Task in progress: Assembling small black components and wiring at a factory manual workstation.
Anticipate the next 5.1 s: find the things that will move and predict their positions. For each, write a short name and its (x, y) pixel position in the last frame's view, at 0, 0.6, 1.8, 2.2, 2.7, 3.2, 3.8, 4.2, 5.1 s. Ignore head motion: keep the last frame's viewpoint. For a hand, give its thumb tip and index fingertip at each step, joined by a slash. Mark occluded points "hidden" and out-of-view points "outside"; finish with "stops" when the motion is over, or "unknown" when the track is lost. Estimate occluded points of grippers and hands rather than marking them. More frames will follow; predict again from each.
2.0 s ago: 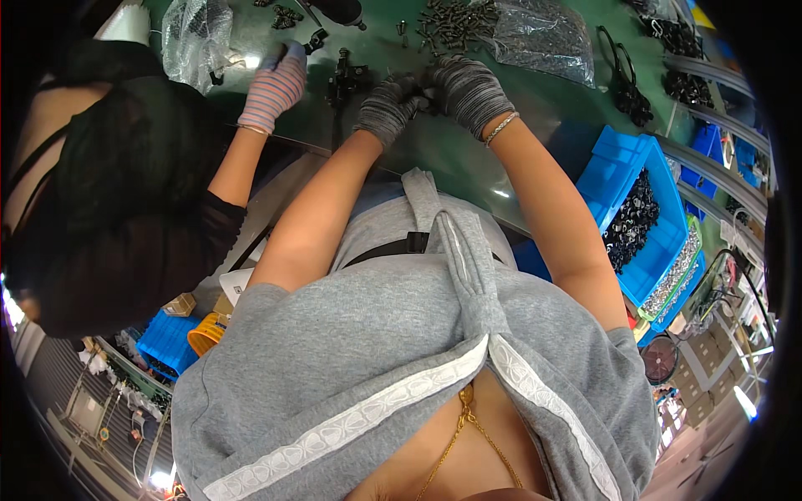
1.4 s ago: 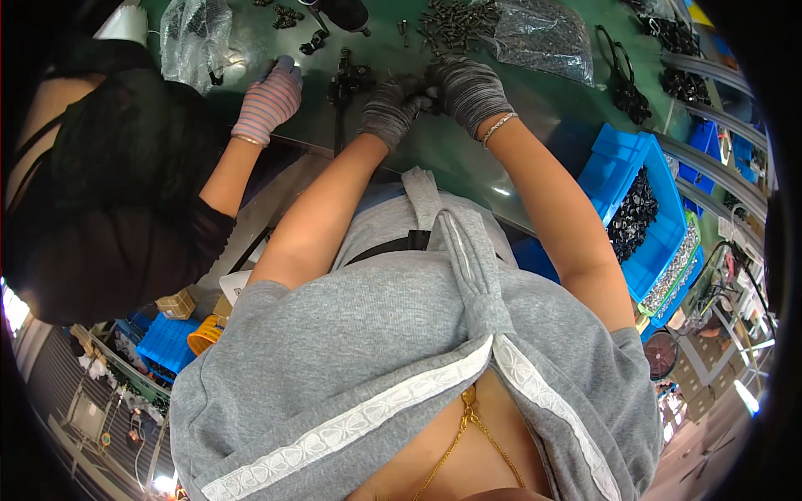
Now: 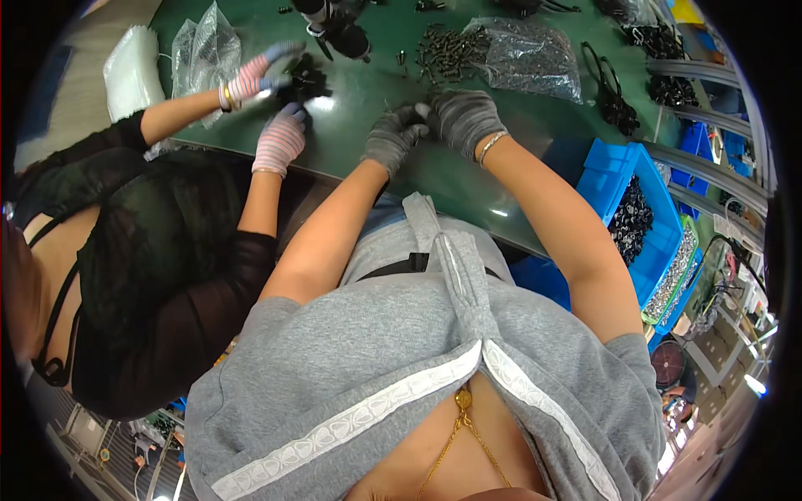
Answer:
black brake lever assembly: (417, 115) (416, 116) (315, 98) stops
black brake lever assembly: hidden hidden (509, 19) (497, 2) (504, 4) (428, 107) (424, 130) (417, 128) (401, 128)
black brake lever assembly: hidden hidden outside outside outside (470, 85) (477, 126) (445, 138) (445, 138)
black brake lever assembly: hidden hidden outside outside outside (487, 106) (489, 159) (497, 169) (516, 151)
left hand: (420, 128)/(421, 115) (418, 137)/(413, 111) (425, 157)/(418, 129) (425, 156)/(420, 129) (427, 152)/(422, 128) (417, 120)/(433, 112) (439, 139)/(404, 110) (429, 133)/(418, 106) (406, 133)/(409, 111)
right hand: (423, 124)/(436, 121) (428, 119)/(435, 120) (532, 7)/outside outside (540, 5)/(545, 1) (464, 136)/(458, 148) (459, 178)/(466, 172) (474, 185)/(479, 176) (494, 173)/(511, 163)

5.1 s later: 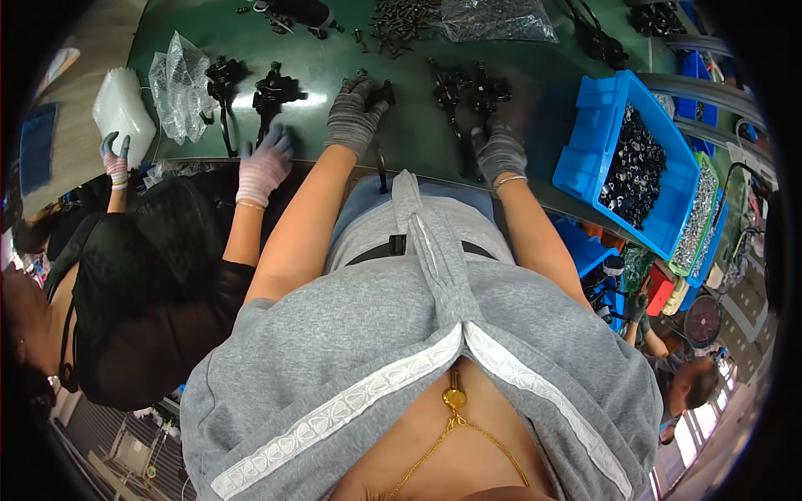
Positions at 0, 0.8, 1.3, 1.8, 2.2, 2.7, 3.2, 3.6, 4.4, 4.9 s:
black brake lever assembly: (377, 103) (383, 104) (388, 120) (385, 117) (376, 116) (370, 100) (379, 104) stops
black brake lever assembly: (486, 96) (423, 71) (427, 116) stops
small black clamp: (317, 31) (317, 31) (324, 38) (340, 52) (351, 64) (382, 84) (392, 94) stops
left hand: (380, 106)/(378, 85) (395, 118)/(380, 84) (401, 126)/(385, 87) (398, 126)/(380, 87) (387, 128)/(371, 92) (382, 105)/(372, 87) (389, 106)/(379, 90) stops
right hand: (481, 129)/(498, 117) (422, 91)/(440, 62) (329, 39)/(324, 29) (355, 49)/(344, 36) (358, 66)/(357, 60) (388, 86)/(387, 83) (418, 53)/(422, 48) (406, 76)/(406, 66) (402, 92)/(398, 84) (400, 88)/(407, 80)

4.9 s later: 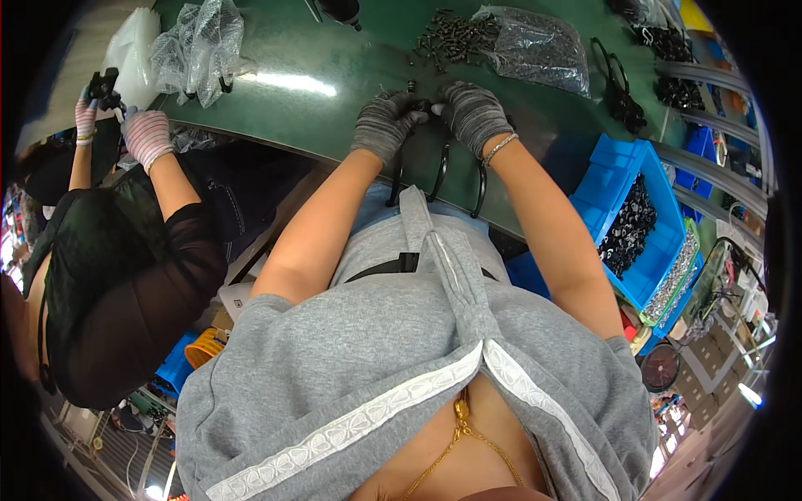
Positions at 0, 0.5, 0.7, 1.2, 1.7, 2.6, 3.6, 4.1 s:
right hand: (438, 106)/(445, 99) (434, 108)/(446, 106) (429, 108)/(444, 109) (432, 112)/(441, 104) (448, 70)/(455, 71) (437, 89)/(449, 80) (425, 110)/(421, 93) (427, 105)/(421, 95)

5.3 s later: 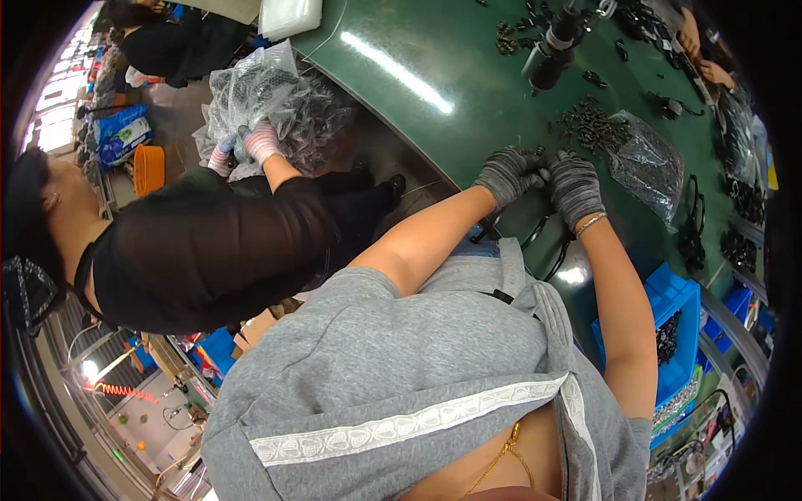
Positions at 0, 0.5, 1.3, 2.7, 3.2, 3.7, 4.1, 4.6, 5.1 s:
black brake lever assembly: (533, 170) (531, 170) (532, 166) (532, 173) (505, 126) (466, 66) stops
black brake lever assembly: (548, 210) (548, 210) (548, 210) (548, 210) (563, 198) (549, 173) (539, 179) stops
small black clamp: (594, 79) (594, 79) (594, 79) (594, 79) (594, 79) (594, 79) (591, 80) (548, 178) (546, 181)
left hand: (542, 181)/(542, 163) (541, 184)/(541, 167) (534, 178)/(534, 166) (526, 171)/(524, 163) (496, 126)/(489, 110) (539, 191)/(549, 167) (539, 195)/(543, 183) (530, 187)/(531, 167) (530, 184)/(534, 167)
right hand: (547, 174)/(550, 166) (547, 173)/(545, 162) (540, 175)/(545, 166) (541, 169)/(541, 172) (557, 198)/(560, 178) (594, 104)/(594, 87) (584, 91)/(592, 80) (545, 183)/(549, 172) (566, 159)/(569, 147)

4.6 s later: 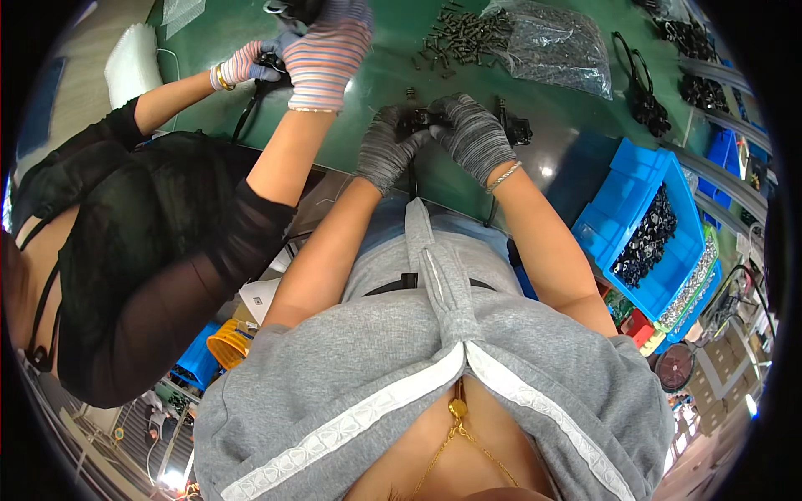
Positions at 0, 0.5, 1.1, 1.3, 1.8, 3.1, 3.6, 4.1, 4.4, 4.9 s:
right hand: (436, 124)/(437, 109) (455, 82)/(454, 67) (444, 101)/(440, 94) (440, 113)/(440, 104) (446, 122)/(448, 115) (446, 120)/(449, 110) (437, 113)/(449, 110) (425, 73)/(432, 65) (439, 114)/(436, 104) (434, 110)/(431, 103)

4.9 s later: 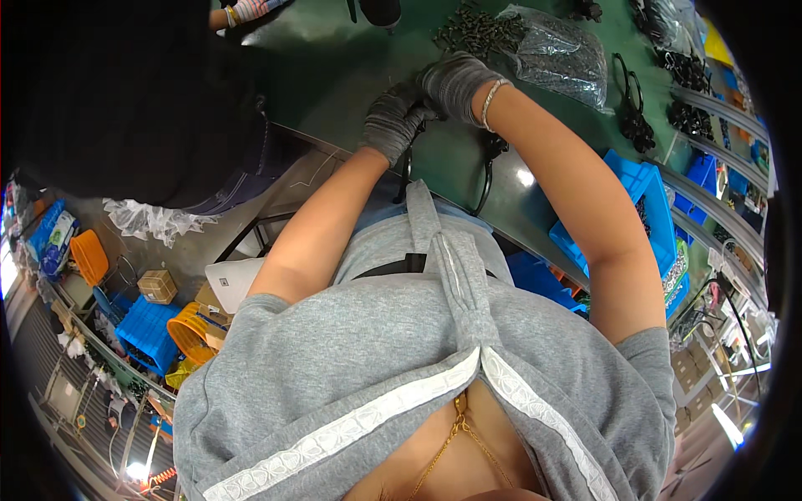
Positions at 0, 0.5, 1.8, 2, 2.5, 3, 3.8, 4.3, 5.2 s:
black brake lever assembly: (420, 105) (416, 104) (428, 107) (424, 103) (357, 65) hidden hidden hidden hidden
black brake lever assembly: (494, 144) (494, 144) (510, 140) (506, 137) (442, 119) (425, 89) (417, 96) (418, 120) (446, 119)
small black clamp: hidden hidden (445, 107) (439, 104) (373, 58) hidden hidden hidden hidden
small black clamp: hidden hidden hidden hidden hidden hidden (455, 51) (431, 105) (455, 135)
left hand: (431, 112)/(424, 99) (423, 104)/(419, 88) (433, 126)/(429, 93) (411, 122)/(412, 88) (393, 124)/(359, 87) (434, 125)/(435, 101) (438, 120)/(434, 94) (421, 116)/(412, 96) (442, 133)/(448, 115)
right hand: (439, 97)/(437, 91) (429, 101)/(425, 92) (502, 113)/(512, 91) (489, 144)/(503, 110) (446, 101)/(461, 80) (433, 1)/outside (448, 46)/(450, 41) (429, 115)/(442, 105) (453, 55)/(464, 51)

